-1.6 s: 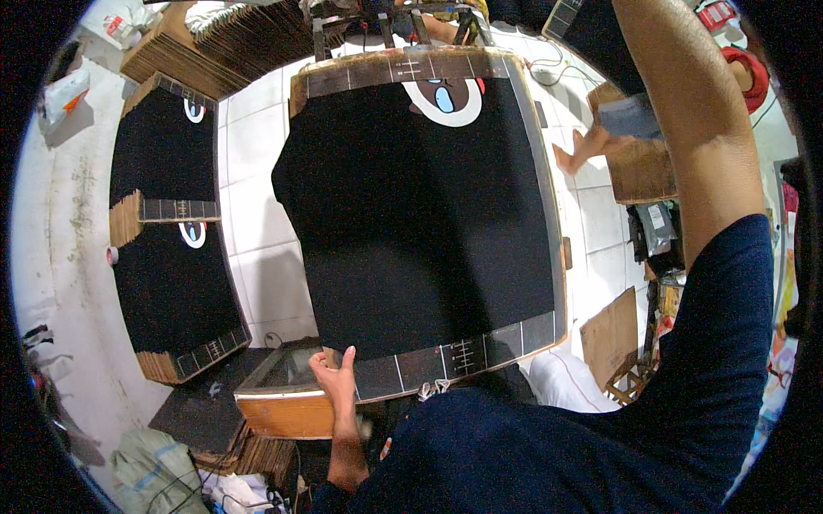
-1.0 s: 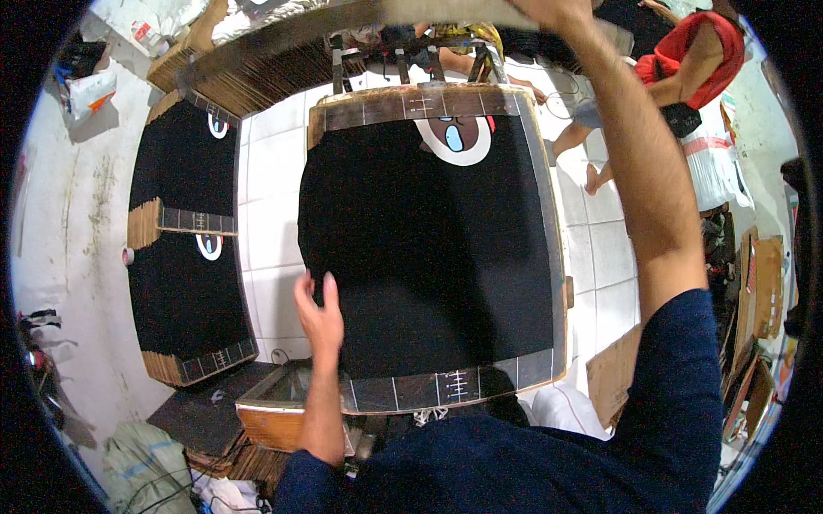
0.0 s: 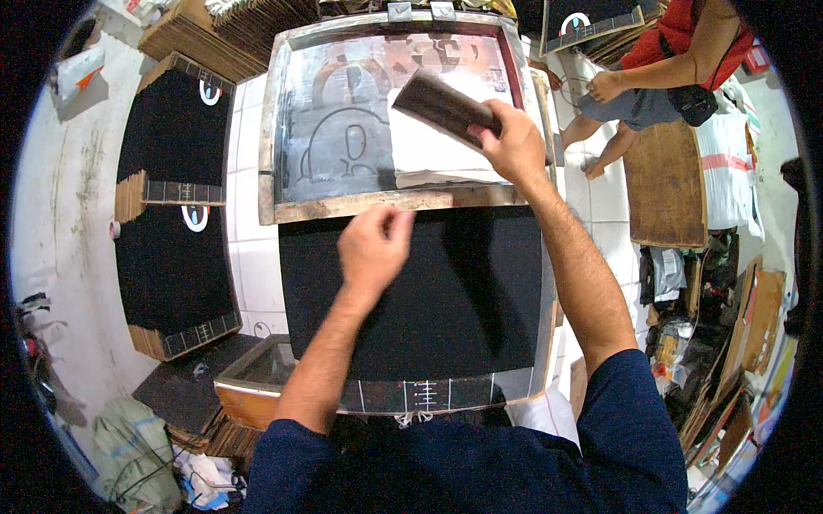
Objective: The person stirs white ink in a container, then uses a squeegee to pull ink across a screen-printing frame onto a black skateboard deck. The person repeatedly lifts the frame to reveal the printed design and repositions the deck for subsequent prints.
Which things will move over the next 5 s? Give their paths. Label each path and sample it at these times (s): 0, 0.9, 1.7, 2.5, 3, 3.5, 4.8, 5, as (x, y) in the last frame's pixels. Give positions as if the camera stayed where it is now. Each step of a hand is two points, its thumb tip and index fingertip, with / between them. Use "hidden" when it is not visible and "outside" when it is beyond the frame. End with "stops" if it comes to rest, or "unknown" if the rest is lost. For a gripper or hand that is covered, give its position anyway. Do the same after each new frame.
dark-handled squeegee: (465, 118) (456, 147) (458, 161) (468, 165) (461, 100) (460, 89) (478, 162) (475, 147)
left hand: (407, 217)/(396, 214) (422, 169)/(432, 140) (387, 197)/(361, 162) (344, 227)/(337, 195) (343, 229)/(337, 197) (344, 229)/(336, 197) (347, 219)/(334, 193) (349, 219)/(336, 193)
right hand: (479, 130)/(483, 111) (490, 150)/(479, 130) (458, 164)/(457, 148) (474, 163)/(470, 155) (467, 103)/(461, 95) (462, 94)/(460, 80) (485, 161)/(475, 148) (483, 156)/(475, 138)

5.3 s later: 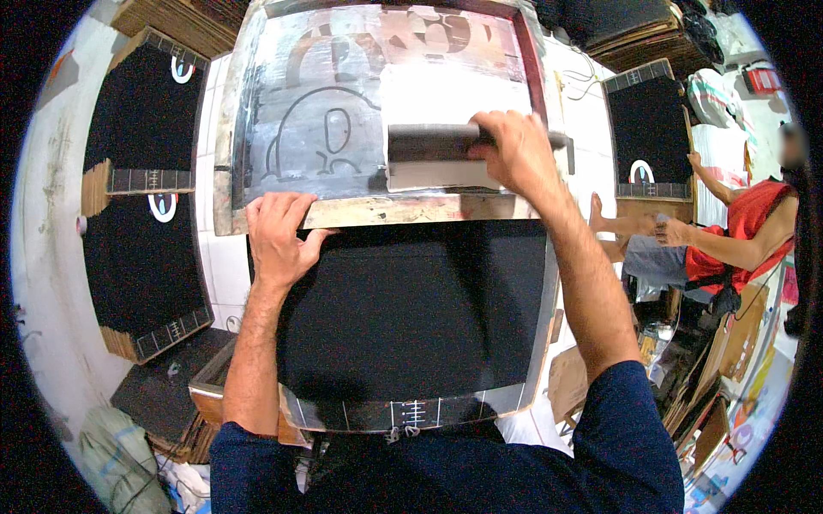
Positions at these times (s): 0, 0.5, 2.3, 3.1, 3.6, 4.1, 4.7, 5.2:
wooden screen-printing frame: (386, 100) (386, 100) hidden (385, 82) (399, 93) stops
dark-handled squeegee: (476, 137) (469, 108) hidden (501, 166) (468, 159) (465, 82) (463, 62) (476, 174)
left hand: (327, 227)/(312, 197) (325, 226)/(312, 198) (461, 170)/(390, 79) (277, 197)/(322, 184) (400, 169)/(411, 144) (390, 77)/(409, 66) (391, 64)/(408, 40) (400, 185)/(421, 163)
right hand: (478, 147)/(477, 123) (474, 113)/(472, 99) unknown

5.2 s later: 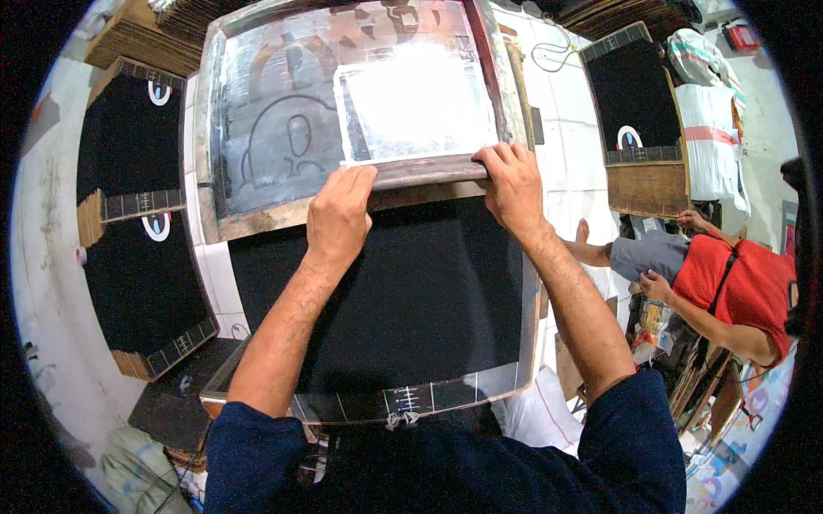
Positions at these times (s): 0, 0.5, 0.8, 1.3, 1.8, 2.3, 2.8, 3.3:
wooden screen-printing frame: (354, 100) (359, 94) (360, 90) (355, 38) outside outside outside outside
dark-handled squeegee: (427, 171) (436, 161) (440, 159) (481, 79) hidden hidden hidden hidden
board with black printed fabric: hidden hidden hidden hidden hidden hidden (203, 239) (133, 401)
left hand: (354, 192)/(370, 169) (348, 213)/(312, 180) (340, 210)/(317, 184) (297, 146)/(263, 110) (270, 316)/(274, 324) (299, 341)/(282, 332) (172, 320)/(173, 322) outside
right hand: (495, 175)/(482, 160) (451, 163)/(438, 148) (456, 166)/(442, 148) (432, 99)/(503, 51) unknown

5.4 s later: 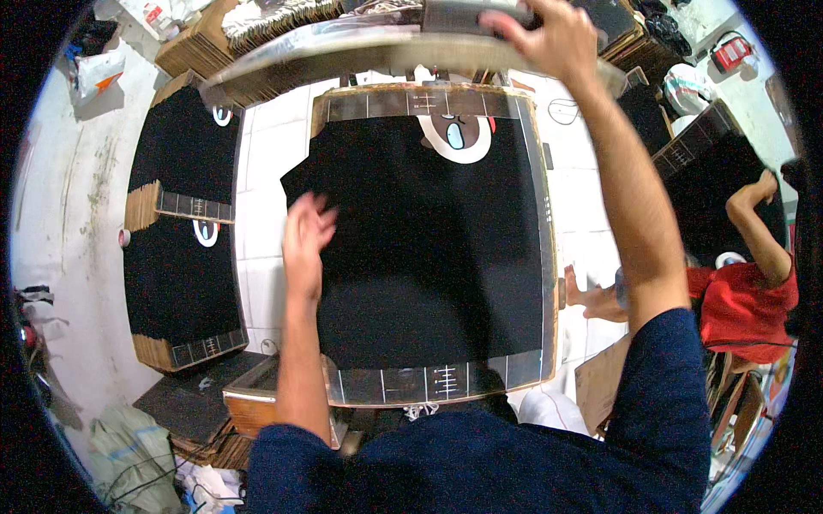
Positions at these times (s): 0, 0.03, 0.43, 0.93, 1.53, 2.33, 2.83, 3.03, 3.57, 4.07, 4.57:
wooden screen-printing frame: (405, 45) (405, 56) (414, 117) (408, 116) (403, 122) (406, 121) (409, 124) (412, 123) (418, 114) stops
dark-handled squeegee: (508, 15) (508, 34) (479, 161) (479, 145) (468, 90) (483, 145) (474, 95) (483, 137) (484, 159) (492, 136) (470, 73)
left hand: (306, 234)/(306, 216) (289, 190)/(313, 169) (340, 198)/(358, 215) (373, 218)/(368, 187) (379, 219)/(375, 186) (381, 211)/(377, 180) (378, 214)/(376, 180) (380, 210)/(377, 178) (376, 202)/(375, 172) stops
right hand: (486, 22)/(522, 9) (485, 46)/(522, 24) (467, 164)/(471, 151) (471, 155)/(471, 140) (463, 94)/(464, 83) (487, 144)/(484, 138) (471, 99)/(470, 88) (487, 136)/(482, 130) (485, 166)/(480, 153) (489, 144)/(485, 127) (464, 87)/(458, 63)

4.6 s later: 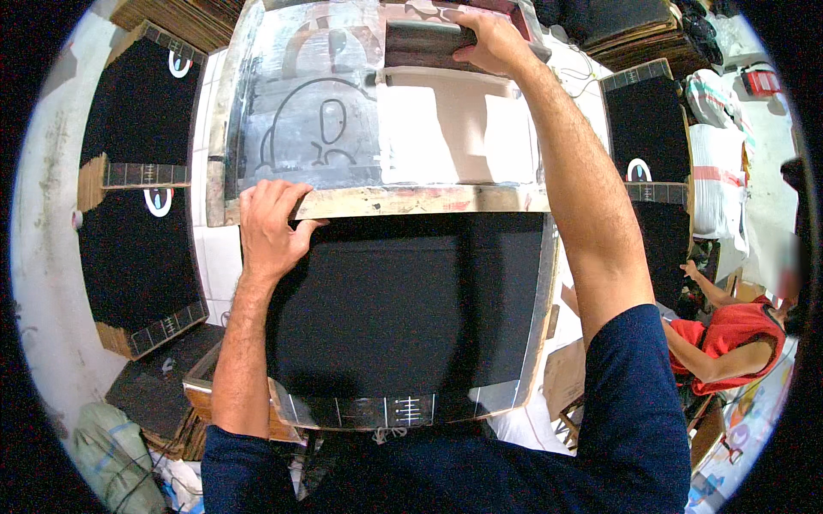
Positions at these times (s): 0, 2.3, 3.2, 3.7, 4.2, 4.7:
wooden screen-printing frame: (383, 96) hidden outside outside outside outside
board with black printed fabric: hidden hidden hidden (161, 299) (126, 327) (305, 249)
left hand: (318, 217)/(306, 189) (263, 227)/(241, 211) (281, 320)/(282, 317) (127, 375)/(127, 370) outside/(175, 506) (231, 402)/(243, 401)

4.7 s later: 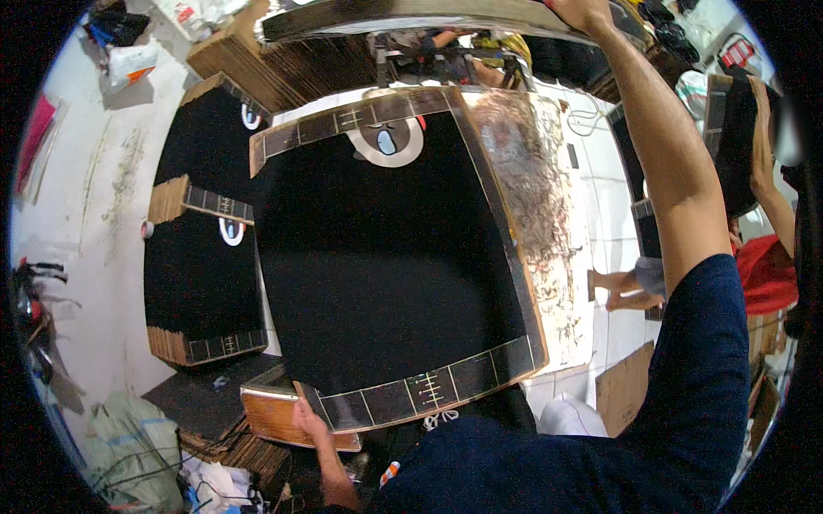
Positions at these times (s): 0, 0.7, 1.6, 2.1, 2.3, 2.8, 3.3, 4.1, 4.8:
wooden screen-printing frame: (437, 15) (388, 15) (414, 8) (456, 121) (454, 123) (445, 131) (453, 133) stops
dark-handled squeegee: hidden hidden hidden (519, 162) (511, 170) (492, 104) (508, 168) (507, 159) (511, 171)
board with black printed fabric: (386, 257) (462, 244) (459, 243) (471, 234) stops
left hand: (299, 395)/(311, 397) (363, 369)/(359, 373) (365, 346)/(338, 346) (337, 185)/(357, 192) (381, 205)/(364, 216) (415, 225)/(398, 196) stops
right hand: outside outside outside (492, 171)/(512, 158) (498, 171)/(504, 162) (484, 107)/(486, 98) (504, 171)/(501, 162) (504, 159)/(503, 151) (512, 173)/(508, 162)

